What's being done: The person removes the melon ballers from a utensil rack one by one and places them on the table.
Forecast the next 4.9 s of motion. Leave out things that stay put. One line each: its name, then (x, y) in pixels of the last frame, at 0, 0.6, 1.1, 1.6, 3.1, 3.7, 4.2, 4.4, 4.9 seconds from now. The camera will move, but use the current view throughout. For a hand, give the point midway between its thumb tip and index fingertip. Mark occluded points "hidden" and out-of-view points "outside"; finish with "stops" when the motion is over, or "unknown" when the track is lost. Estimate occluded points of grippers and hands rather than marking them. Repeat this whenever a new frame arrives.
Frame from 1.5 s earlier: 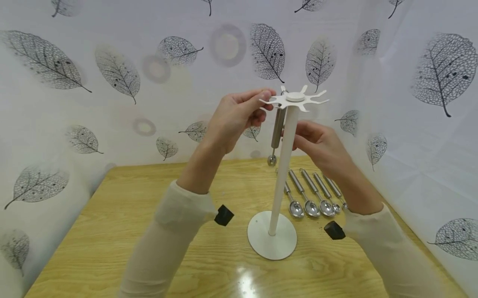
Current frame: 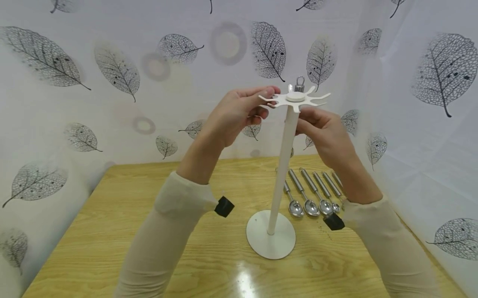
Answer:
small steel melon baller: (296, 114) (323, 121) (342, 139) (357, 155) (363, 180) (362, 184) (359, 185) stops
right hand: (290, 118) (317, 125) (335, 144) (351, 160) (361, 178) (359, 180) (355, 181) stops

